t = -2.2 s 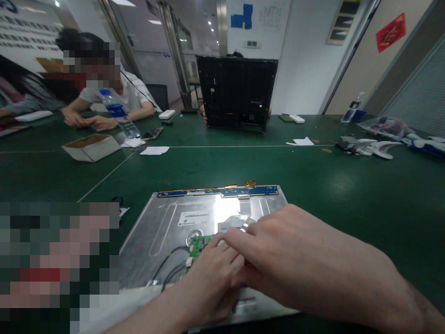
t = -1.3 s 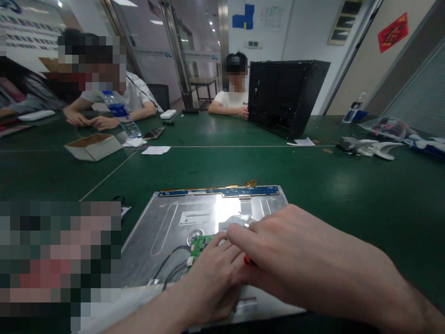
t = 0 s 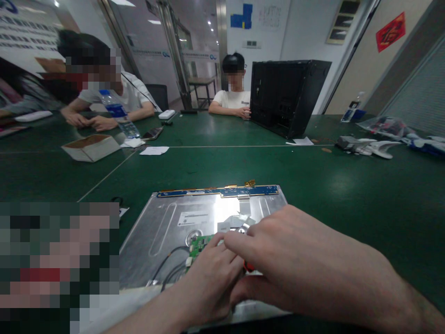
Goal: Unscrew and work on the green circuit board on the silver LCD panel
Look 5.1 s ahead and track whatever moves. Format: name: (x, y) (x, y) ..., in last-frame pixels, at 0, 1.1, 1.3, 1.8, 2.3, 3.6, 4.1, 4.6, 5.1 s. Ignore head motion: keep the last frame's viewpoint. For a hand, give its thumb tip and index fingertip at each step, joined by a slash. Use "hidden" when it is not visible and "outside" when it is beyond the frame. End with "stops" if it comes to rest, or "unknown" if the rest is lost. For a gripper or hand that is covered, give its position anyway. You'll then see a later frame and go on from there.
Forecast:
orange-and-black screwdriver: (249, 266) (248, 262) (248, 260) (248, 254) (248, 249) (249, 256) (251, 257) stops
left hand: (235, 287)/(253, 271) (235, 286)/(251, 275) (237, 284)/(250, 276) (237, 281)/(245, 277) (235, 278)/(247, 274) (237, 284)/(247, 273) (235, 284)/(250, 273) (237, 284)/(252, 271) (241, 287)/(251, 269)
right hand: (242, 278)/(239, 264) (241, 270)/(236, 255) (247, 262)/(238, 255) (239, 253)/(235, 245) (237, 251)/(241, 245) (244, 259)/(240, 253) (240, 259)/(244, 252) (237, 267)/(243, 257) (232, 287)/(243, 257)

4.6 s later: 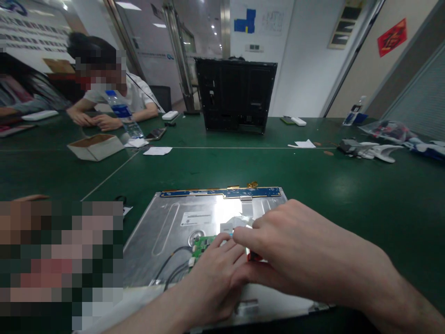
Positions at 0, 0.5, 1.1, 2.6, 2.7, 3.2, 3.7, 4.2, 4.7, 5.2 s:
left hand: (240, 283)/(254, 271) (243, 287)/(253, 269) (239, 284)/(253, 271) (241, 276)/(252, 268) (241, 275)/(255, 265) (241, 271)/(257, 261) (239, 276)/(257, 264) (235, 281)/(253, 266) (232, 285)/(253, 265) (232, 284)/(254, 264)
right hand: (242, 265)/(247, 256) (237, 285)/(248, 256) (242, 260)/(251, 255) (251, 261)/(248, 252) (253, 266)/(248, 257) (255, 265)/(245, 256) (252, 267)/(247, 256) (249, 262)/(248, 253) (256, 260)/(251, 258) (252, 261)/(250, 256)

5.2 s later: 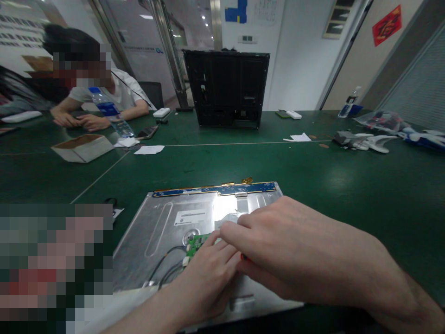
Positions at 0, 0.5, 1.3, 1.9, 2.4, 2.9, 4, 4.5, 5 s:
silver LCD panel: (209, 241) (209, 241) (209, 241) (209, 241) (209, 241) (209, 241) (209, 241) (207, 250) (233, 248)
orange-and-black screwdriver: (243, 257) (244, 257) (251, 255) (243, 254) (242, 256) (250, 245) (274, 219) (280, 263) (300, 250)
left hand: (226, 283)/(249, 262) (227, 282)/(245, 265) (231, 279)/(243, 267) (229, 281)/(249, 261) (229, 282)/(249, 263) (236, 276)/(246, 265) (153, 251)/(158, 234) (132, 293)/(134, 258) (139, 303)/(153, 264)
right hand: (242, 261)/(239, 257) (250, 265)/(240, 257) (253, 263)/(249, 255) (241, 260)/(238, 254) (244, 259)/(238, 255) (250, 251)/(246, 249) (277, 224)/(271, 229) (271, 262)/(261, 240) (298, 250)/(287, 234)

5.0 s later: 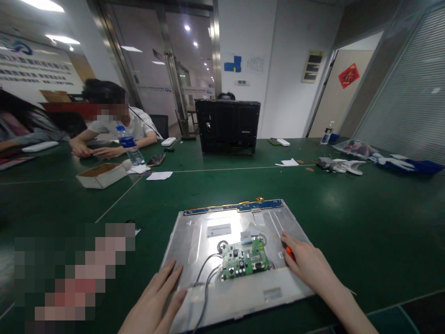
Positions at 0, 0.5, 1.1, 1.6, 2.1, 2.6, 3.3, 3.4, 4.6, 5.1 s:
silver LCD panel: (241, 252) (295, 242) (310, 233) (329, 225) (339, 221) (345, 218) (348, 218) (348, 217) (381, 203) (381, 203)
orange-and-black screwdriver: (289, 250) (317, 231) (332, 223) (341, 204) (330, 213) (340, 216) (360, 228) (358, 228) (327, 224) hidden
left hand: (178, 291)/(182, 266) (250, 304)/(251, 262) (276, 290)/(270, 250) (307, 273)/(293, 240) (324, 264)/(307, 234) (331, 257)/(314, 230) (333, 255)/(317, 228) (333, 255)/(317, 229) (310, 249)/(311, 240) (315, 304)/(309, 285)
right hand: (287, 250)/(280, 240) (305, 231)/(307, 227) (323, 227)/(324, 222) (332, 209)/(334, 205) (320, 218)/(319, 213) (328, 221)/(326, 217) (348, 228)/(347, 232) (347, 228)/(347, 232) (320, 225)/(324, 222) unknown

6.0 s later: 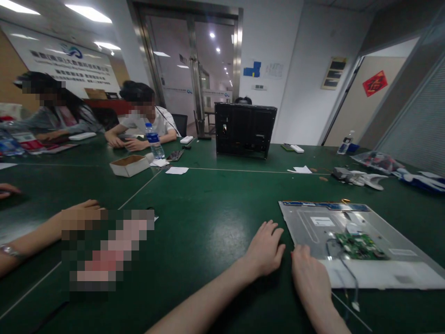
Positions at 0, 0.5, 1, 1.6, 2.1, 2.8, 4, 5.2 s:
silver LCD panel: (352, 240) (330, 247) (286, 252) (238, 253) (233, 254) stops
orange-and-black screwdriver: hidden (260, 278) (323, 264) (301, 279) (279, 254) (274, 225) (226, 226) (263, 230)
left hand: (283, 247)/(285, 232) (291, 235)/(284, 219) (247, 244)/(246, 223) (203, 233)/(200, 224) (210, 231)/(208, 234) (206, 245)/(209, 245) (205, 257)/(208, 254) (215, 230)/(213, 231)
right hand: (294, 256)/(296, 256) (265, 274)/(260, 273) (314, 256)/(308, 243) (295, 270)/(290, 258) (275, 254)/(268, 252) (265, 228)/(263, 221) (219, 234)/(217, 227) (249, 228)/(249, 220)

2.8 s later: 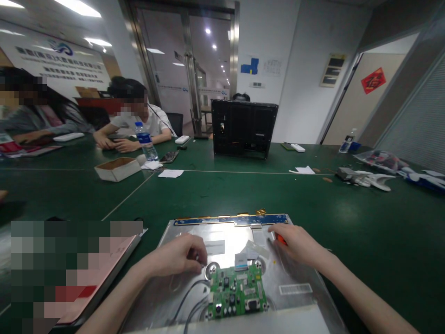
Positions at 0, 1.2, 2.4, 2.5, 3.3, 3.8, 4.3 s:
green circuit board: (238, 291) (238, 291) (238, 291) (238, 291) (238, 291) (236, 292) (237, 267)
orange-and-black screwdriver: (281, 239) (225, 242) (268, 247) (271, 244) (273, 262) (267, 277) (271, 273)
left hand: (201, 270)/(204, 268) (199, 288)/(202, 283) (212, 248)/(210, 249) (211, 243)/(210, 244) (202, 283)/(217, 270) (202, 292)/(223, 276) (222, 279)/(227, 277)
right hand: (270, 244)/(268, 234) (216, 254)/(214, 243) (253, 244)/(252, 234) (254, 238)/(254, 228) (270, 273)/(254, 261) (264, 284)/(247, 273) (265, 272)/(260, 276)

